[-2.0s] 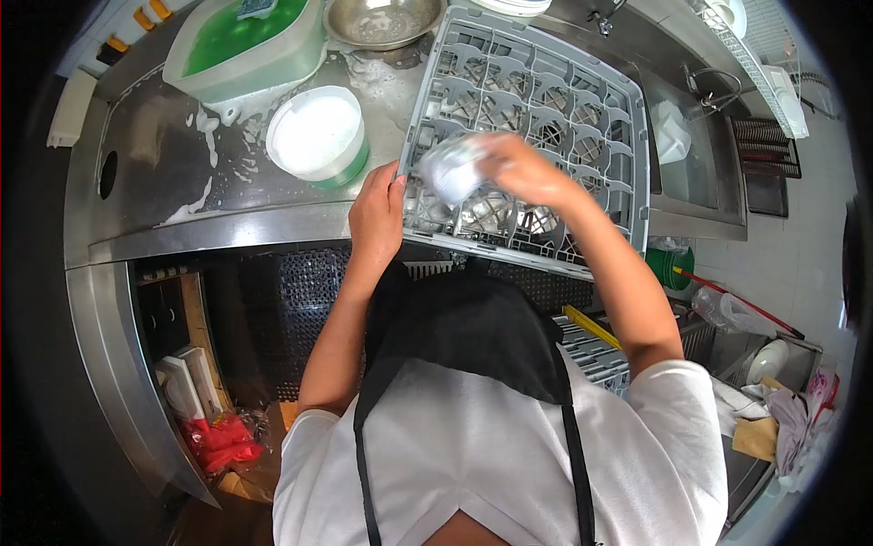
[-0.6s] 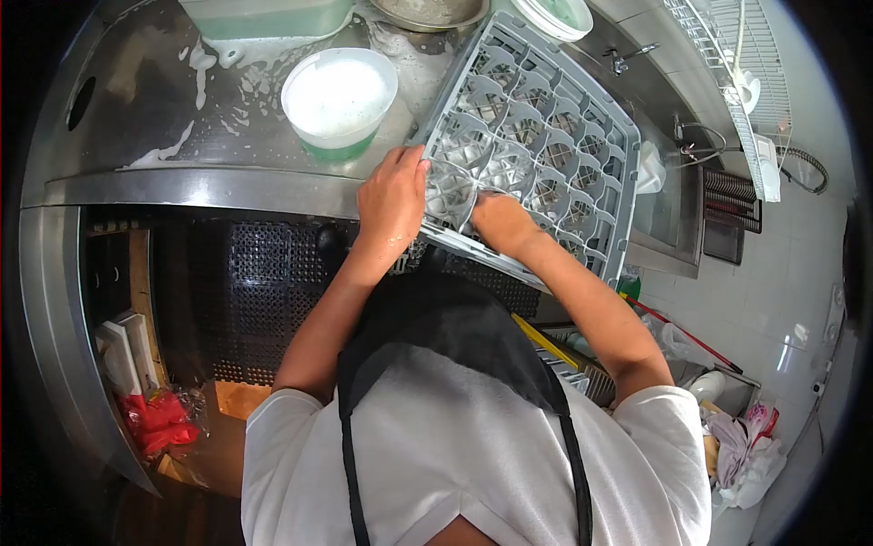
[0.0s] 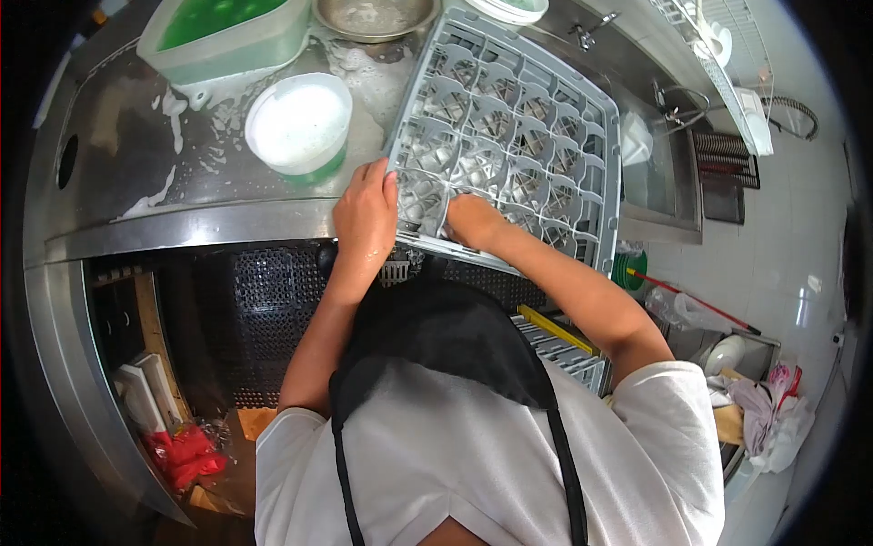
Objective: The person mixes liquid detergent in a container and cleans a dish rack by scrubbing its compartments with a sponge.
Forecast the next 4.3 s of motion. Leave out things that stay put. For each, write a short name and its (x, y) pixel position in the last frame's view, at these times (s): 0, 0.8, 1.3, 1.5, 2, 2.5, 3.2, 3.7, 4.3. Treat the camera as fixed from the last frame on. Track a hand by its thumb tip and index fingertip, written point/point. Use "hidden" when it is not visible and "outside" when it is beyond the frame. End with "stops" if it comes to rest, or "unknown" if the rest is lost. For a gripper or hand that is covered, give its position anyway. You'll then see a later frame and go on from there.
soapy green-white sponge: hidden hidden (452, 225) (467, 217) (450, 231) (468, 218) (486, 231) (481, 222) (399, 218)
left hand: (391, 175)/(385, 164) (396, 175)/(389, 161) (395, 174)/(387, 160) (430, 214)/(422, 193) (417, 247)/(417, 229) (420, 250)/(423, 223) (418, 243)/(399, 175) (428, 233)/(384, 164) (433, 240)/(376, 177)
right hand: (457, 230)/(458, 224) (461, 235)/(458, 227) (452, 232)/(450, 222) (476, 229)/(464, 217) (468, 237)/(469, 237) (497, 222)/(479, 217) (513, 245)/(488, 234) (498, 242)/(482, 232) (419, 233)/(414, 225)

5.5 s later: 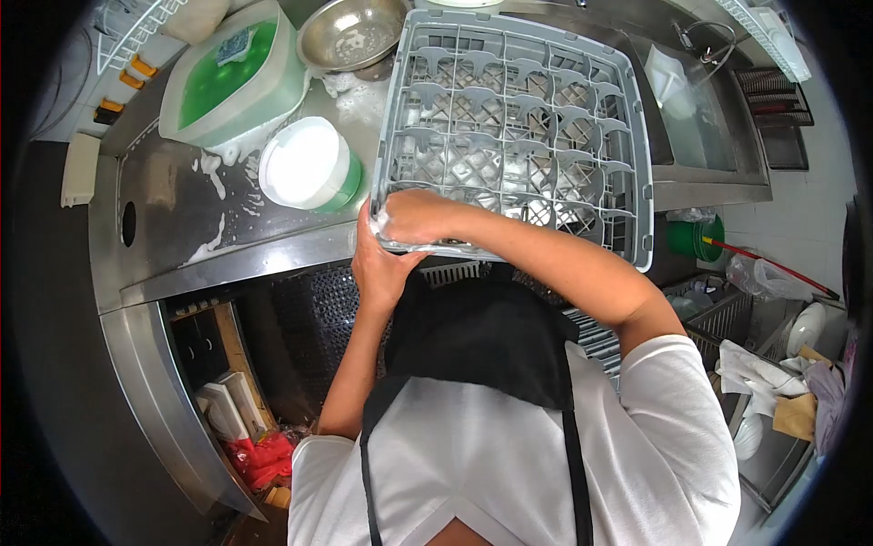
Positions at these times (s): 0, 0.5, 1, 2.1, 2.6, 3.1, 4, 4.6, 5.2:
gray plastic dish rack: (514, 134) (522, 136) (522, 129) (526, 135) (529, 141) (510, 129) (466, 133) (456, 134) (477, 127)
soapy green-white sponge: (381, 222) (400, 154) (400, 152) (402, 113) (394, 146) (460, 213) (455, 232) (464, 227) (455, 227)
left hand: (431, 251)/(369, 201) (424, 249)/(370, 202) (387, 197)/(374, 162) (384, 193)/(372, 159) (382, 181)/(372, 157) (383, 182)/(372, 157) (378, 182)/(369, 160) stops
right hand: (390, 233)/(401, 229) (398, 138)/(406, 136) (400, 144)/(407, 144) (398, 124)/(406, 112) (395, 151)/(398, 140) (477, 220)/(458, 202) (475, 236)/(471, 236) (485, 231)/(468, 220) (469, 230)/(473, 230)

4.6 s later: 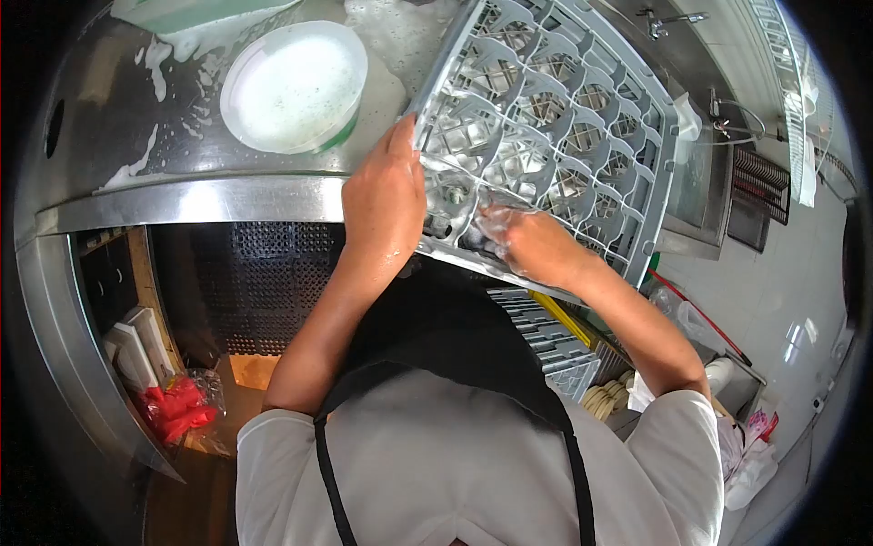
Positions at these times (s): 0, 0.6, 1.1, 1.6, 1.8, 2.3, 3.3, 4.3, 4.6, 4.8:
gray plastic dish rack: (548, 143) (570, 146) (579, 149) (597, 169) (605, 179) (617, 197) (613, 197) (608, 189) stops
soapy green-white sponge: (483, 232) (469, 227) (485, 223) (528, 230) (518, 225) (506, 233) (493, 230) (496, 225) (504, 233) (511, 232)
left hand: (414, 159)/(409, 122) (410, 154)/(408, 116) (416, 161)/(412, 125) (504, 263)/(514, 243) (492, 243)/(509, 216) (497, 244)/(496, 230) (468, 229)/(476, 222) (472, 229)/(468, 217) (481, 236)/(475, 231) (494, 236)/(486, 229)
right hand: (507, 246)/(490, 226) (486, 237)/(487, 236) (505, 245)/(503, 239) (587, 309)/(606, 283) (572, 309)/(587, 295) stops

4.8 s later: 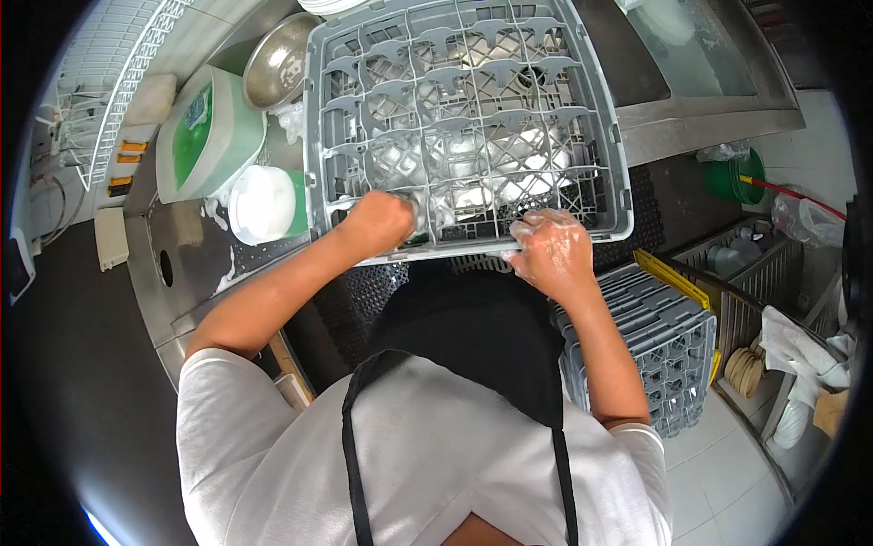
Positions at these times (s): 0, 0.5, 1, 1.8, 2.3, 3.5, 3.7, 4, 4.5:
gray plastic dish rack: (461, 120) (453, 122) (459, 122) (456, 122) (456, 120) (455, 126) (456, 132) (451, 135) (453, 141)
soapy green-white sponge: (426, 216) (444, 209) (438, 212) (427, 217) (440, 207) (433, 222) (426, 223) (434, 226) (419, 224)
left hand: (405, 226)/(396, 225) (416, 217)/(439, 191) (411, 219)/(411, 217) (408, 220)/(406, 210) (406, 229)/(413, 219) (405, 243)/(410, 229) (391, 245)/(390, 239) (415, 238)/(413, 234) (393, 243)/(392, 241)
right hand: (514, 257)/(522, 237) (508, 257)/(518, 239) (507, 259)/(517, 243) (507, 258)/(518, 245) (509, 257)/(518, 241) (501, 263)/(509, 244) (499, 275)/(501, 251) (503, 264)/(504, 241) (511, 263)/(507, 233)

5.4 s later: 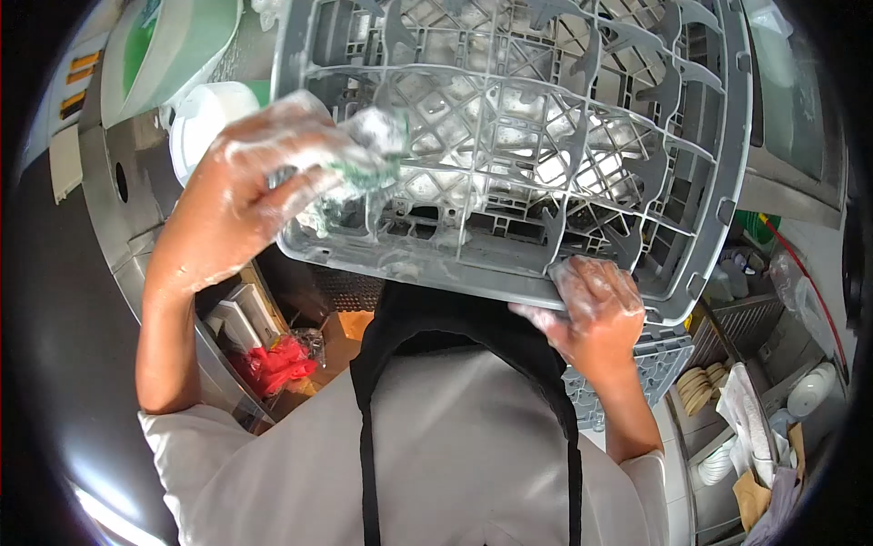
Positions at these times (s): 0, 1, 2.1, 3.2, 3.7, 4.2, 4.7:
gray plastic dish rack: (525, 120) (393, 98) (415, 80) (420, 62) (583, 138) (520, 110) (483, 106)
soapy green-white sponge: (357, 161) (416, 230) (344, 231) (207, 137) (286, 171) (473, 258) (502, 219)
left hand: (326, 182)/(357, 155) (348, 266)/(331, 240) (352, 258)/(316, 197) (346, 271)/(309, 216) (372, 242)/(353, 196) (373, 277)/(372, 221) (380, 280)/(367, 226)
right hand: (532, 309)/(563, 272) (447, 239)/(429, 232) (368, 267)/(351, 248) (228, 146)/(229, 135) (200, 97)/(211, 79) (489, 262)/(501, 221) (507, 234)/(510, 222)

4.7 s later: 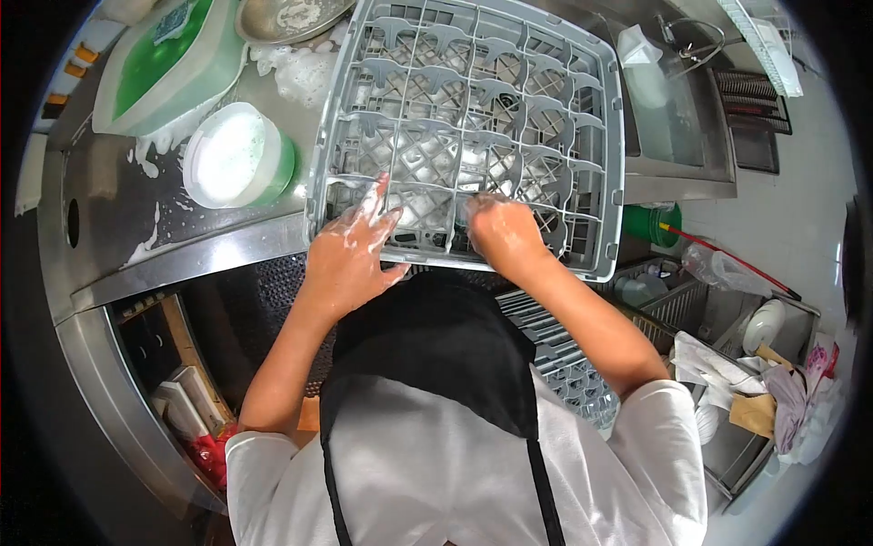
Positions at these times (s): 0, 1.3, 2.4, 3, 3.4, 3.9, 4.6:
gray plastic dish rack: (475, 136) (438, 130) (446, 138) (444, 144) (449, 142) (446, 137) (444, 133)
soapy green-white sponge: (476, 218) (450, 223) (466, 228) (463, 236) (453, 248) (471, 243) (459, 239)
left hand: (399, 266)/(393, 219) (395, 266)/(383, 222) (383, 255)/(388, 207) (380, 265)/(389, 211) (387, 261)/(391, 214) stops
right hand: (481, 228)/(482, 219) (453, 233)/(442, 226) (479, 248)/(467, 210) (481, 252)/(466, 214) (466, 266)/(440, 230) (487, 269)/(468, 237) (481, 259)/(469, 246)

